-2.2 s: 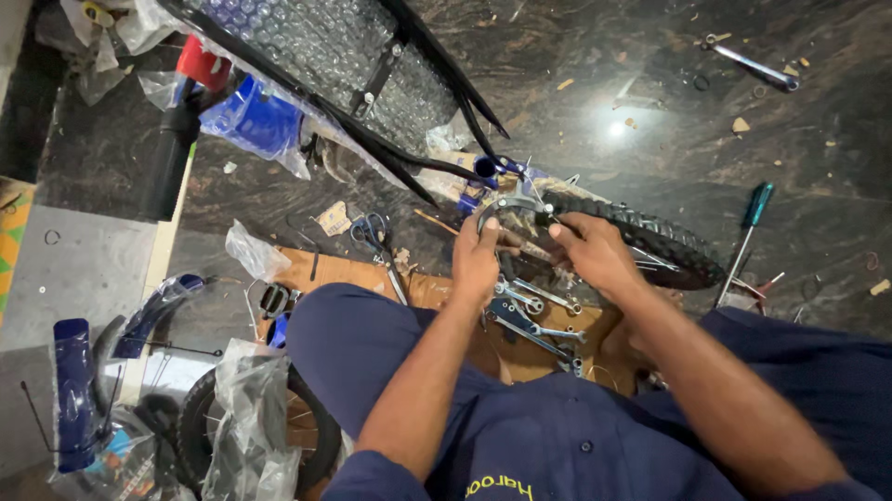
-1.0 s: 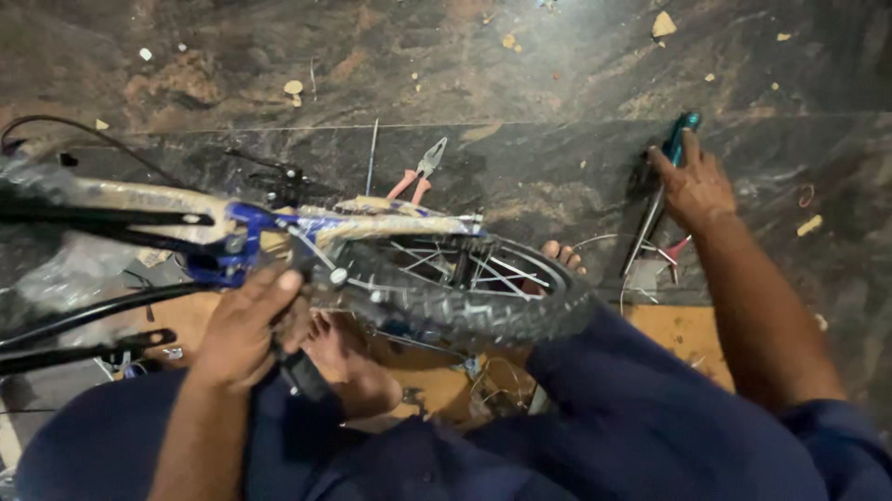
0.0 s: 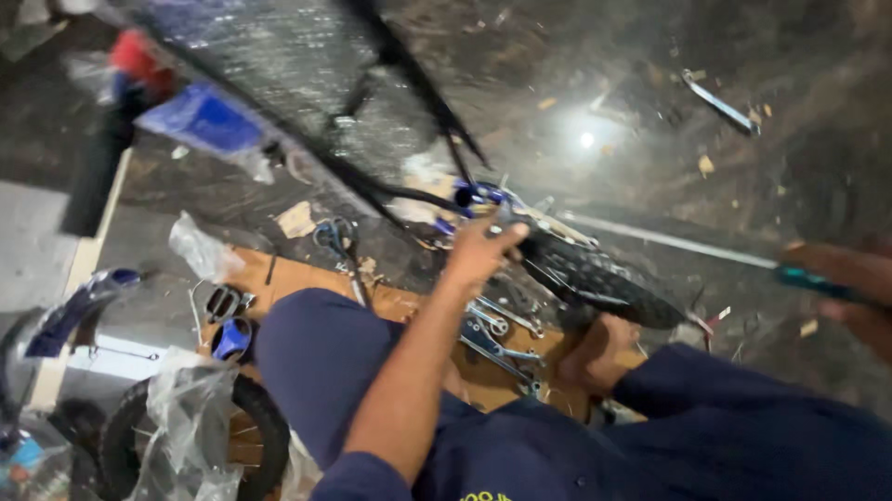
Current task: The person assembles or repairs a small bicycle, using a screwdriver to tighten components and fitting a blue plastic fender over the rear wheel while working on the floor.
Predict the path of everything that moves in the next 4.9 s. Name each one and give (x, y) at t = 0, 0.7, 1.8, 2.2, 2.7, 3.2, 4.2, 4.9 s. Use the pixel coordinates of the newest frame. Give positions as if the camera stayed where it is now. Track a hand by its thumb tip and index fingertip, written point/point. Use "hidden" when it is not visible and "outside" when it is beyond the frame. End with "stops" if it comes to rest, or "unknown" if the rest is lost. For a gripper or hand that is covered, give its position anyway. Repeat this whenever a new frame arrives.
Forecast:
long screwdriver with teal handle: (739, 257) (642, 180) (636, 162) (717, 198) (635, 295) (673, 296) (529, 259) (527, 286)
small blue bicycle with black rack: (435, 188) (425, 183) (434, 182) (435, 164) (417, 188) stops
black brake caliper: (502, 216) (520, 188) (529, 170) (526, 177) (506, 205) (506, 205) hidden hidden
left hand: (524, 229)/(505, 204) (537, 191)/(537, 190) (540, 175)/(528, 185) (534, 200)/(524, 182) (591, 309)/(616, 269) (574, 315)/(603, 298) (479, 206)/(500, 198) (434, 195)/(488, 238)
right hand: (802, 296)/(783, 257) (730, 183)/(673, 163) (709, 176)/(678, 159) (779, 230)/(768, 190) (705, 319)/(672, 272) (784, 304)/(763, 264) (598, 340)/(597, 306) (580, 364)/(580, 325)

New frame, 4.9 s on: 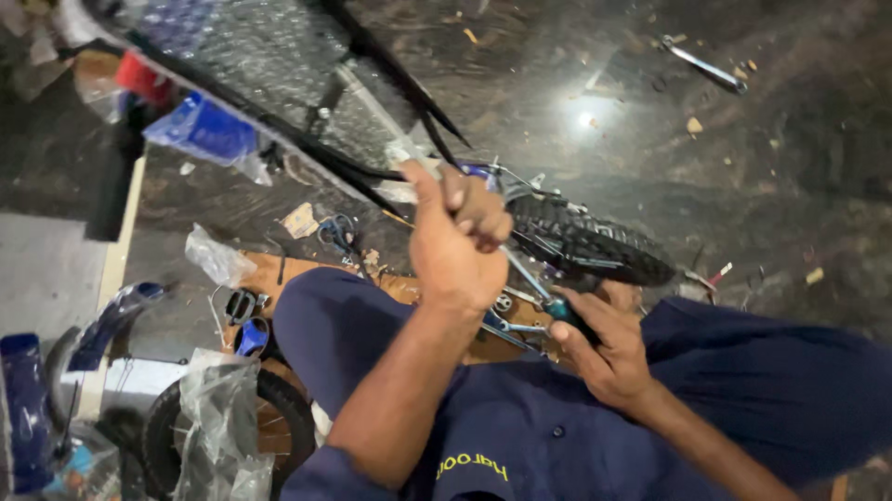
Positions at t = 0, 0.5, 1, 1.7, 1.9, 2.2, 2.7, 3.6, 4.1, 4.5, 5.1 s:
long screwdriver with teal handle: (502, 250) (515, 261) (612, 221) (655, 222) (663, 201) (654, 166) (633, 145) (594, 156) (580, 154) (579, 156) (545, 172)
small blue bicycle with black rack: (411, 174) (411, 174) (416, 164) (427, 170) (429, 173) (426, 175) (436, 183) stops
black brake caliper: hidden hidden (486, 186) (506, 186) (512, 182) (523, 143) (539, 145) (535, 132) (535, 132) (532, 128) (528, 130)
left hand: (410, 165)/(460, 203) (455, 211)/(498, 244) (495, 212)/(471, 197) (513, 206)/(510, 187) (525, 189)/(525, 202) (524, 164)/(531, 164) (550, 156)/(546, 143) (554, 154)/(550, 147) (551, 157)/(549, 149) (550, 153)/(546, 151) (547, 151)/(541, 152)
right hand: (558, 327)/(559, 291) (547, 320)/(545, 290) (649, 295)/(654, 263) (726, 267)/(729, 217) (727, 237)/(720, 190) (740, 196)/(713, 154) (723, 186)/(666, 148) (663, 202)/(634, 166) (643, 207)/(615, 153) (626, 195)/(629, 159) (585, 204)/(588, 178)

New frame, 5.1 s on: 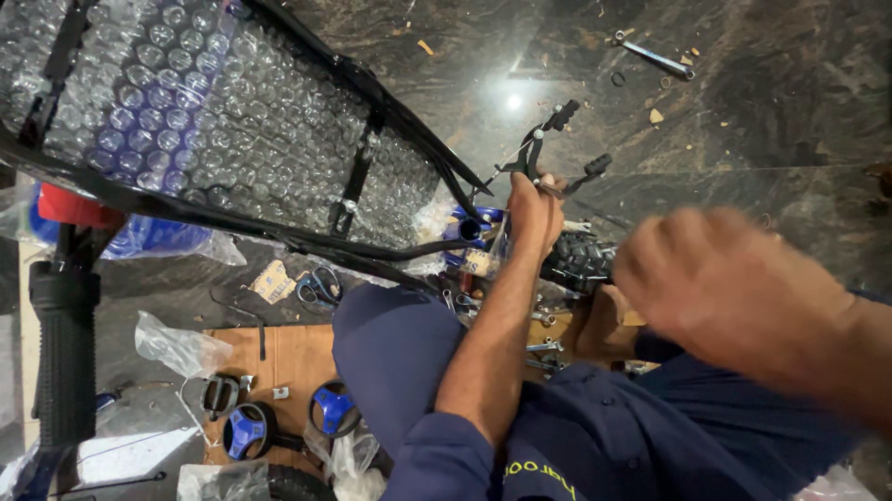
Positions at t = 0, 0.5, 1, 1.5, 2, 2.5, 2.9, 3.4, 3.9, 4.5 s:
long screwdriver with teal handle: (616, 239) (617, 242) (718, 291) (557, 351) (545, 323) stops
small blue bicycle with black rack: (436, 225) (435, 226) (434, 216) (432, 219) (437, 212) (439, 209) (437, 208) (437, 210) (434, 221) (485, 235)
black brake caliper: (532, 159) (530, 158) (535, 158) (541, 193) (516, 210) (512, 219) (511, 218) (514, 222) (531, 217) (547, 247)
left hand: (551, 176)/(544, 175) (549, 175)/(541, 173) (552, 180)/(543, 169) (545, 210)/(539, 207) (533, 226)/(516, 217) (540, 226)/(523, 216) (538, 226)/(521, 215) (539, 224)/(519, 219) (517, 225)/(514, 212) (529, 250)/(548, 251)
right hand: (665, 268)/(659, 236) (666, 274)/(658, 239) (773, 351)/(737, 294) (593, 360)/(573, 336) (521, 194)/(519, 184) (523, 186)/(514, 181) (518, 185)/(512, 178) (524, 196)/(521, 191) (590, 225)/(578, 206) (574, 306)/(565, 261)

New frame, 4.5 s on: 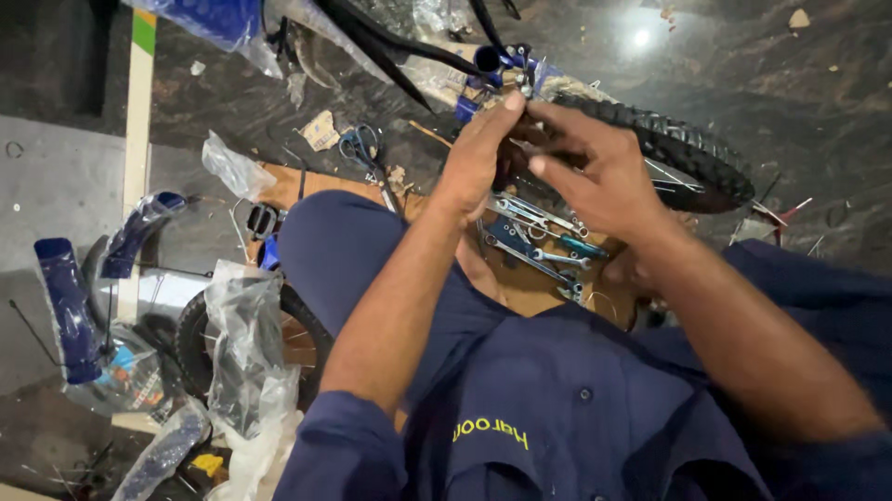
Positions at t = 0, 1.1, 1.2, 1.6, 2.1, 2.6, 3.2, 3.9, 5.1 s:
small blue bicycle with black rack: (453, 63) (461, 59) (459, 55) (462, 51) (452, 46) (441, 38) (447, 42) (443, 22) (426, 33)
black brake caliper: (524, 95) (509, 90) (510, 88) (516, 93) (509, 92) (499, 82) (517, 78) (511, 62) (506, 73)
left hand: (506, 98)/(538, 116) (501, 102)/(518, 113) (502, 97)/(518, 111) (502, 99)/(521, 122) (448, 84)/(515, 118) (455, 79)/(516, 115) (475, 77)/(527, 110) (534, 103)/(509, 71) (542, 130)/(508, 84)
right hand: (535, 163)/(536, 105) (563, 290)/(564, 284) (557, 295)/(559, 284) (539, 267)/(538, 259) (512, 187)/(512, 156) (511, 183)/(512, 156) (547, 255)/(539, 237) (461, 176)/(447, 169) (590, 205)/(591, 156)

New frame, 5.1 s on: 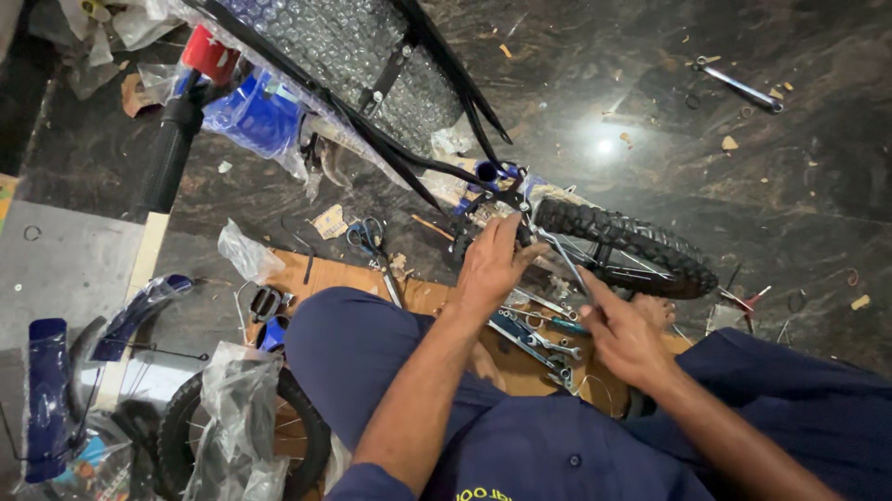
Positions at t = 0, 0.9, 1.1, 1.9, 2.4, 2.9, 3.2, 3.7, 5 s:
small blue bicycle with black rack: (453, 170) (452, 169) (450, 169) (462, 172) (452, 171) (451, 174) (457, 171) (448, 170) (429, 180)
black brake caliper: (516, 203) (515, 204) (510, 202) (516, 203) (511, 199) (509, 201) (514, 199) (522, 193) (577, 197)
silver ring spanner: (569, 264) (566, 266) (560, 268) (553, 256) (570, 274) (556, 273) (579, 267) (593, 218) (696, 235)
left hand: (544, 249)/(517, 211) (533, 252)/(520, 220) (531, 246)/(516, 218) (503, 208)/(509, 232) (516, 219)/(516, 232) (516, 222)/(510, 233) (521, 222)/(521, 231) (508, 237)/(491, 198) (581, 210)/(585, 205)
right hand: (586, 313)/(585, 270) (573, 307)/(574, 271) (565, 305)/(566, 270) (546, 261)/(548, 227) (555, 257)/(554, 220) (544, 262)/(539, 234) (553, 241)/(548, 236) (568, 187)/(565, 194) (620, 224)/(617, 213)

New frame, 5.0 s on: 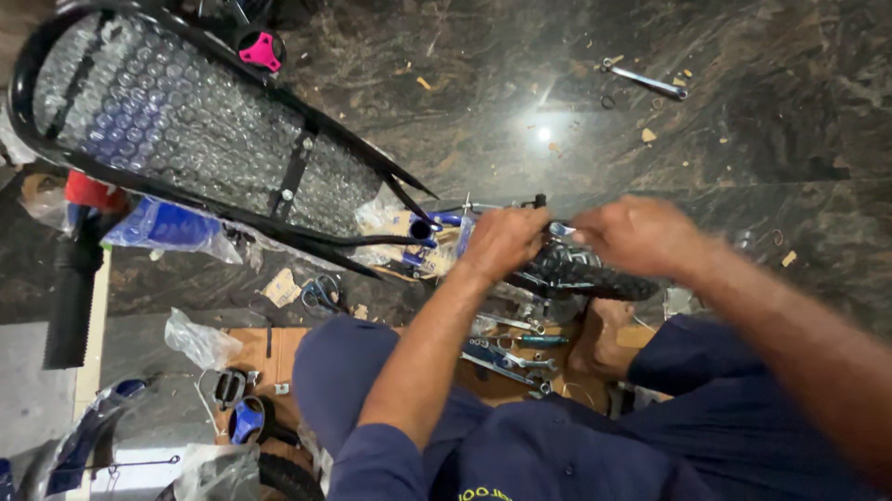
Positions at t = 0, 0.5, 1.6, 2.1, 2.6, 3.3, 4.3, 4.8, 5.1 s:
small blue bicycle with black rack: (386, 227) (391, 223) (383, 225) (379, 231) (378, 225) (388, 224) (387, 204) stops
black brake caliper: (532, 216) (534, 210) (531, 208) (518, 200) (516, 193) (536, 223) (471, 232) (490, 210) (482, 202)
silver ring spanner: (648, 237) (619, 219) (634, 211) (637, 203) (636, 200) (600, 302) (532, 324) stops
left hand: (539, 227)/(541, 221) (552, 219)/(538, 195) (555, 229)/(544, 183) (548, 226)/(541, 186) (543, 217)/(537, 180) (558, 241)/(552, 194) (474, 246)/(459, 230) (502, 256)/(483, 247) (494, 233)/(480, 218)
right hand: (576, 238)/(573, 227) (560, 213)/(572, 205) (570, 210)/(576, 201) (547, 223)/(566, 213) (541, 211)/(562, 211) (560, 355)/(554, 344) (529, 261)/(529, 208) (524, 203)/(532, 178) (520, 187)/(524, 179)

